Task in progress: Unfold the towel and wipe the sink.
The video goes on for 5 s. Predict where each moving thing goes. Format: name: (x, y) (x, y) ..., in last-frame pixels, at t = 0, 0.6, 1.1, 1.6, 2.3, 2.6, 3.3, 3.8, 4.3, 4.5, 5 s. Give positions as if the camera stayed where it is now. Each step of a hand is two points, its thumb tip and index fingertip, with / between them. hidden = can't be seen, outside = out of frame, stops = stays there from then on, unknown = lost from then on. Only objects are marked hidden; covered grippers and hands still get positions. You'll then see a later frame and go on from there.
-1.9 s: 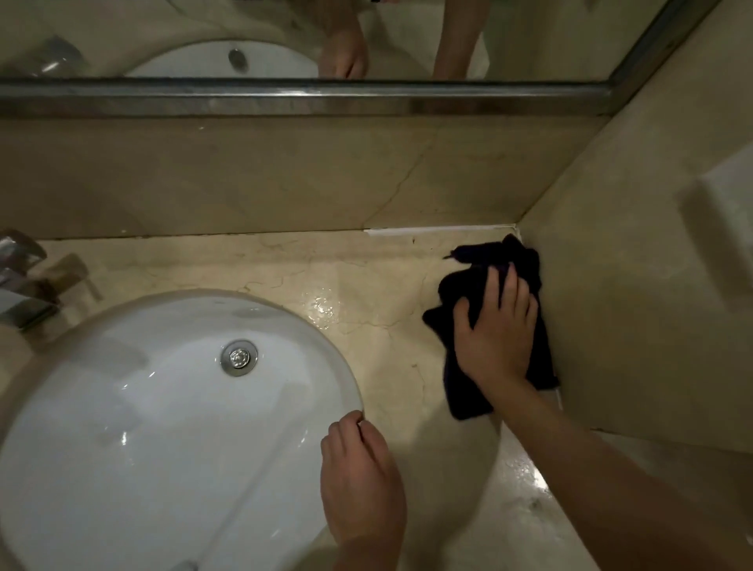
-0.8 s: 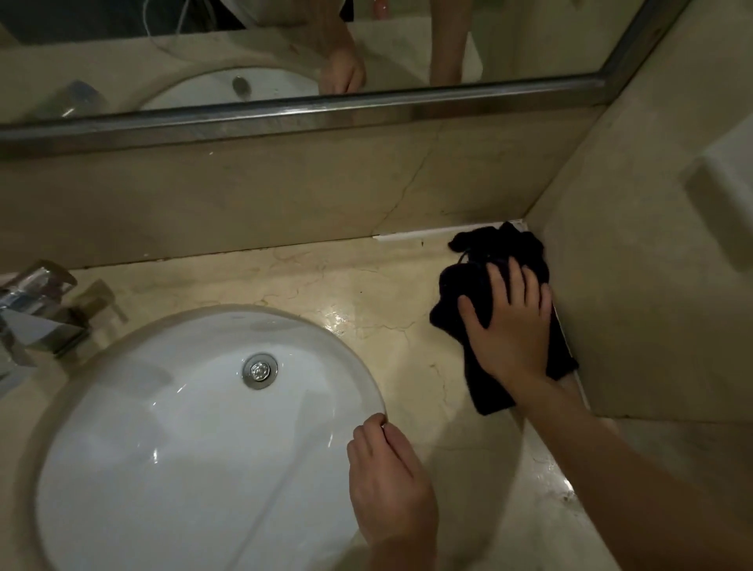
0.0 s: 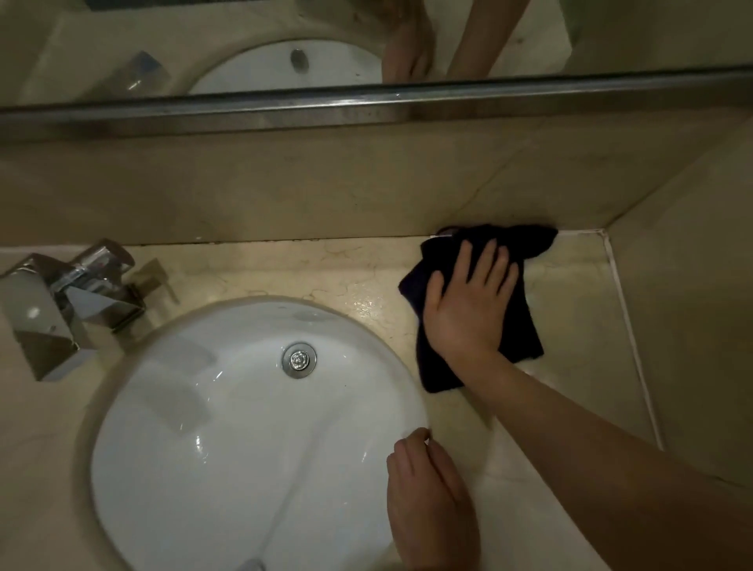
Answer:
dark purple towel: (473, 303) (545, 341) (513, 372) (568, 512) (529, 378) (541, 481) (551, 336) (540, 396) (442, 358) (494, 320) (510, 407)
right hand: (441, 276)/(474, 247) (519, 319)/(522, 286) (474, 361)/(483, 323) (566, 468)/(547, 453) (486, 366)/(487, 317) (494, 475)/(495, 415) (524, 313)/(534, 276) (515, 377)/(522, 327) (411, 345)/(408, 300) (473, 303)/(472, 263) (471, 391)/(469, 340)

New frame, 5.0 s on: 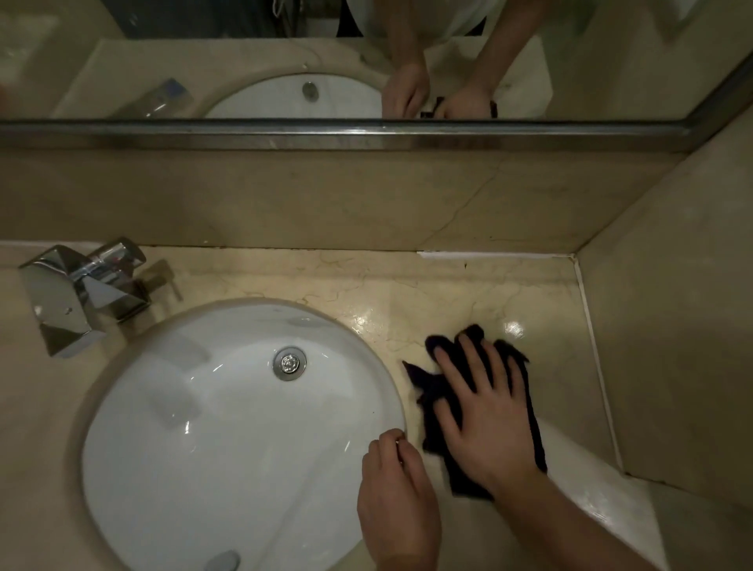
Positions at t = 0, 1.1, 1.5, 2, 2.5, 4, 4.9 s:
dark purple towel: (480, 412) (502, 408) (484, 384) (372, 301) (351, 304) (273, 283) (171, 323)
left hand: (398, 446)/(405, 434) (358, 432)/(373, 431) (284, 321)/(270, 282) (273, 321)/(283, 281) (369, 319)/(366, 282) (287, 297)/(281, 261) (136, 396)/(149, 339)
right hand: (445, 395)/(446, 348) (471, 395)/(487, 358) (454, 365)/(471, 336) (349, 283)/(369, 269) (381, 307)/(383, 272) (351, 343)/(369, 307) (361, 346)/(368, 307)

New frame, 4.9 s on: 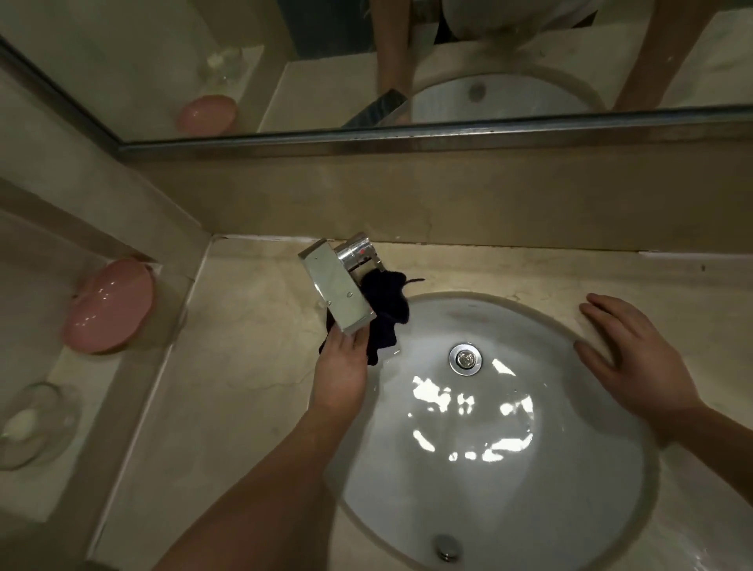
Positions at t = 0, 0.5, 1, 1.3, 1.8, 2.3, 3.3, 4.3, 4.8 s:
dark purple towel: (376, 312) (327, 341) (303, 306) (306, 336) (297, 321) (316, 276) (285, 295) (247, 270) (265, 272)
left hand: (349, 376)/(359, 325) (342, 370)/(317, 331) (311, 315)/(297, 289) (313, 352)/(310, 317) (242, 358)/(240, 331) (246, 362)/(242, 336) (244, 360)/(241, 334) (200, 402)/(214, 380) (198, 404)/(200, 378)
right hand: (581, 348)/(585, 308) (573, 352)/(585, 319) (447, 477)/(442, 446) (349, 445)/(331, 420) (271, 356)/(284, 319) (313, 277)/(322, 249) (262, 302)/(291, 270) (227, 272)/(243, 251) (244, 278)/(252, 259)

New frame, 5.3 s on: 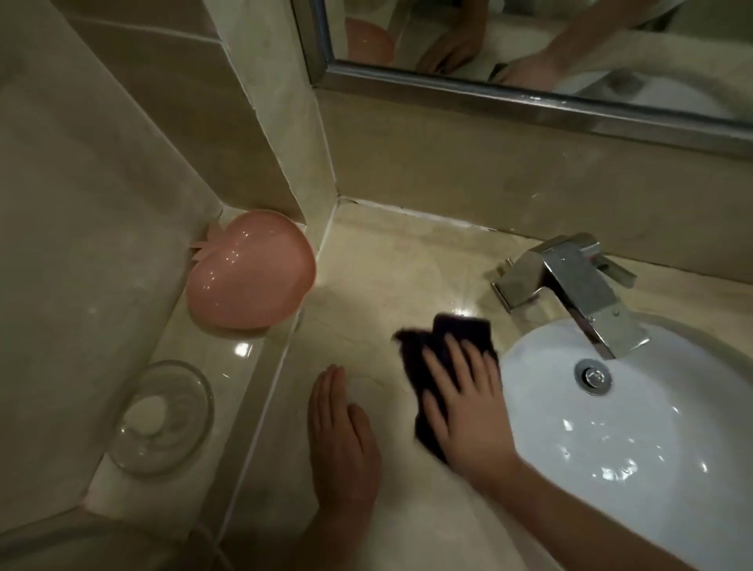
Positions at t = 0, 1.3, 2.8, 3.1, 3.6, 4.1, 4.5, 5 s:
dark purple towel: (453, 383) (409, 468) (424, 540) (288, 513) (467, 540) outside outside outside
left hand: (350, 403)/(341, 369) (348, 405)/(335, 368) (317, 560)/(315, 512) (281, 543)/(263, 488) outside/(453, 529) outside/(517, 561) outside outside
right hand: (429, 390)/(427, 350) (380, 496)/(384, 446) (380, 567)/(395, 505) outside/(257, 499) outside/(436, 526) outside/(542, 562) outside outside

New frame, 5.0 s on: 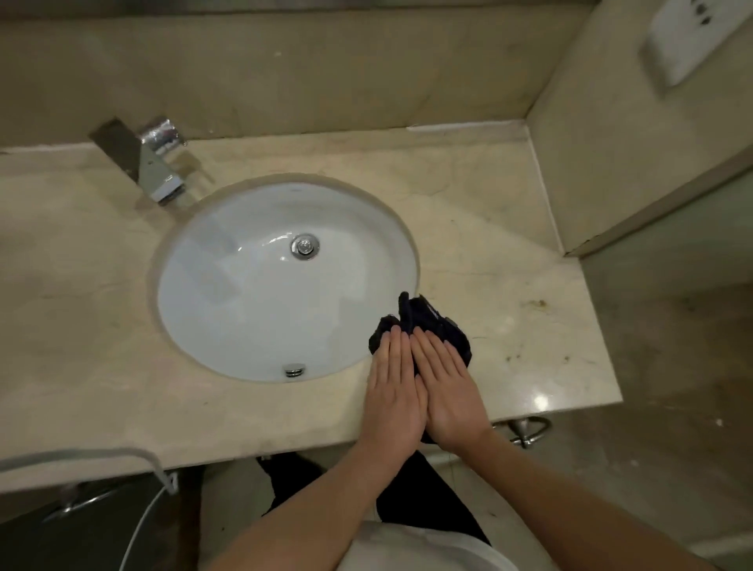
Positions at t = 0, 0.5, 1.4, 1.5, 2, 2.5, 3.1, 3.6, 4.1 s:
dark purple towel: (420, 341) (434, 338) (436, 333) (475, 310) (544, 339) (527, 289) (487, 285) (488, 168) (458, 239)
left hand: (411, 371)/(394, 336) (372, 392)/(377, 352) (379, 410)/(373, 363) (383, 410)/(374, 362) (390, 395)/(380, 354) (417, 307)/(411, 285) stops
right hand: (419, 378)/(415, 339) (405, 356)/(402, 327) (419, 344)/(415, 315) (460, 319)/(457, 292) (508, 337)/(532, 315) (507, 293)/(519, 265) (468, 293)/(476, 264) (465, 167)/(480, 150) (417, 253)/(439, 221)

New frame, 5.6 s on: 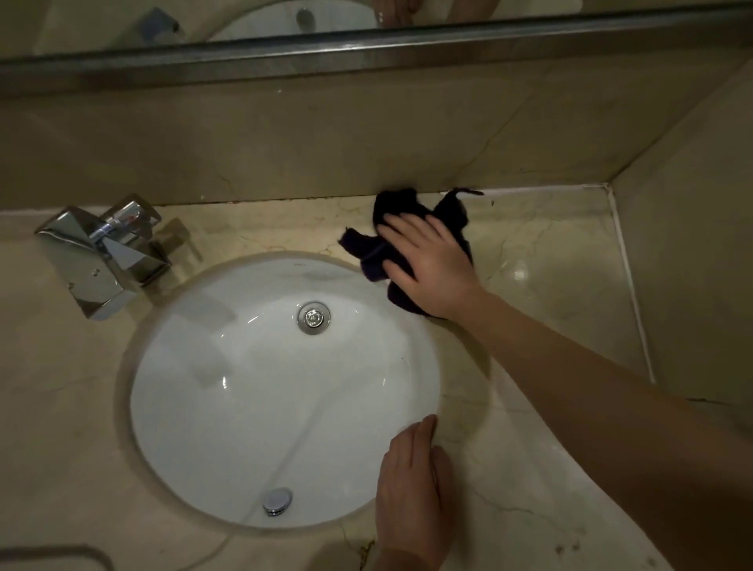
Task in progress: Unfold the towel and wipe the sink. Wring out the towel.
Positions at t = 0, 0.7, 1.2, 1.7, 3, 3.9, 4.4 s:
dark purple towel: (412, 247) (366, 229) (282, 298) (356, 472) (167, 504) (74, 501) (42, 555)
left hand: (436, 452)/(439, 419) (374, 465)/(383, 477) (364, 469)/(374, 486) (330, 456)/(356, 453) (157, 487)/(200, 469) (55, 474)/(117, 455) (57, 564)/(101, 538)
right hand: (389, 260)/(388, 227) (332, 235)/(338, 210) (270, 297)/(276, 301) (340, 467)/(344, 429) (188, 476)/(191, 470) (94, 466)/(111, 483) (119, 563)/(27, 498)

